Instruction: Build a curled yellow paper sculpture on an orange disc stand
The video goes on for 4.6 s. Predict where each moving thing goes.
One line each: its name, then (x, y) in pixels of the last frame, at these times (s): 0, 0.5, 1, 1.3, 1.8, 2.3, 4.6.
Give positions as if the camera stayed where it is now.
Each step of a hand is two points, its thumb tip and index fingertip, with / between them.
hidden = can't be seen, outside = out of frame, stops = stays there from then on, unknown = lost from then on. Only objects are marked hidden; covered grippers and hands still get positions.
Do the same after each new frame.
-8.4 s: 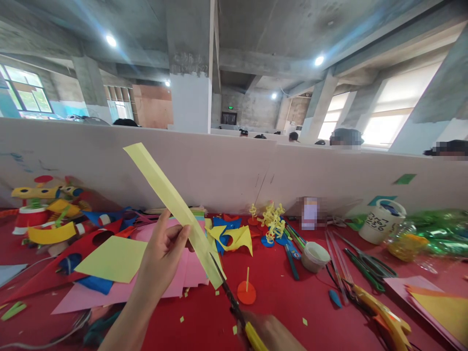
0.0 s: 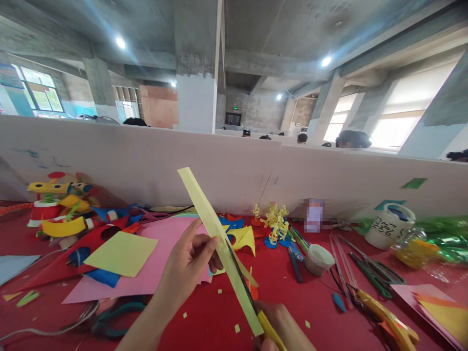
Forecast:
wide yellow paper strip: (219, 246) (219, 246) (213, 250) (214, 252) (219, 255) (220, 255) (223, 260)
left hand: (219, 238)/(216, 218) (217, 238)/(215, 219) (208, 230)/(207, 214) (212, 233)/(211, 219) (219, 238)/(218, 227) (219, 238)/(219, 230) (217, 240)/(215, 223)

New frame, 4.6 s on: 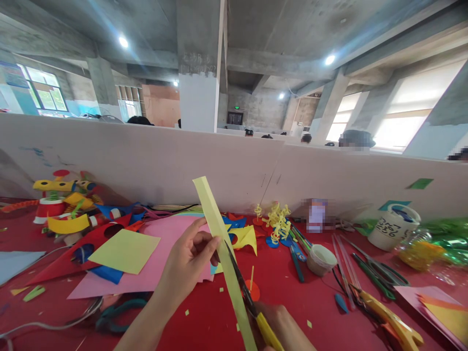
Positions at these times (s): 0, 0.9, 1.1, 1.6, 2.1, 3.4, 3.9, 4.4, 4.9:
wide yellow paper strip: (225, 258) (231, 262) (231, 262) (231, 262) (225, 264) (231, 267) (227, 272) (229, 276) (233, 274)

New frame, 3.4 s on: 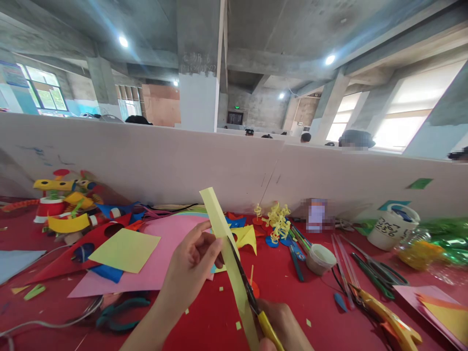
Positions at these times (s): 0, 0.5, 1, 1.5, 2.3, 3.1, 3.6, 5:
wide yellow paper strip: (231, 265) (227, 271) (229, 274) (232, 272) (231, 273) (236, 276) (232, 277) (232, 283)
left hand: (221, 239)/(219, 225) (216, 234)/(217, 223) (220, 236)/(219, 219) (223, 239)/(222, 222) (218, 237)/(215, 221) (227, 244)/(221, 224) (219, 238)/(216, 227) (218, 236)/(215, 235)
right hand: (262, 350)/(256, 341) (235, 345)/(255, 342) (230, 339)/(249, 344) (265, 343)/(260, 339) (252, 339)/(256, 339) (269, 347)/(251, 347) unknown

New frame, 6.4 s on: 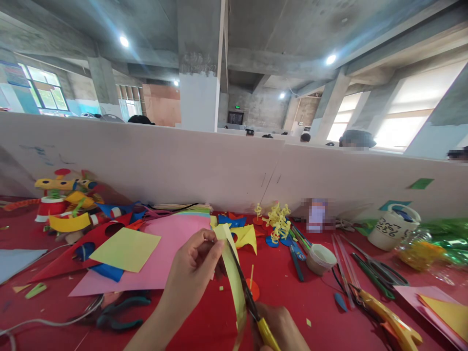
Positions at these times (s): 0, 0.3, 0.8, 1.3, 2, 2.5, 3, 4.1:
yellow-handled scissors: (254, 311) (253, 312) (258, 309) (258, 310) (259, 311) (243, 319) (228, 327) (294, 297)
wide yellow paper strip: (235, 283) (235, 283) (239, 286) (240, 285) (243, 291) (224, 299) (185, 287) (195, 285)
narrow yellow paper strip: hidden hidden hidden hidden hidden (234, 309) (189, 325) (233, 328)
left hand: (223, 240)/(217, 252) (220, 240)/(216, 255) (229, 246)/(223, 262) (230, 244)/(224, 261) (235, 249)/(229, 268) (227, 251)/(218, 261) (167, 229)/(173, 229) (221, 275)/(225, 280)
right hand: (267, 347)/(260, 338) (243, 336)/(255, 339) outside/(258, 343) (267, 350)/(262, 339) (265, 349)/(250, 341) unknown

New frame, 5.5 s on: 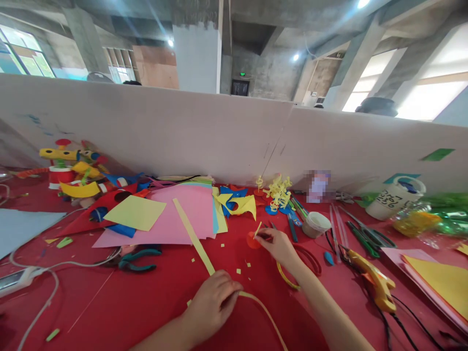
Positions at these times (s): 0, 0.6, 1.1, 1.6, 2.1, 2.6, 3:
narrow yellow paper strip: (265, 310) (269, 314) (283, 316) outside (291, 332) (258, 310) (257, 311)
left hand: (237, 292)/(244, 295) (231, 276)/(237, 266) (228, 273)/(233, 274) (222, 268)/(228, 269) (223, 262)/(225, 264) (226, 264)/(223, 258) (227, 263)/(222, 256)
right hand: (256, 236)/(254, 237) (256, 243)/(254, 241) (240, 276)/(236, 277) (242, 270)/(238, 274) (235, 265)/(232, 267) (226, 265)/(230, 265) (227, 261)/(231, 259)

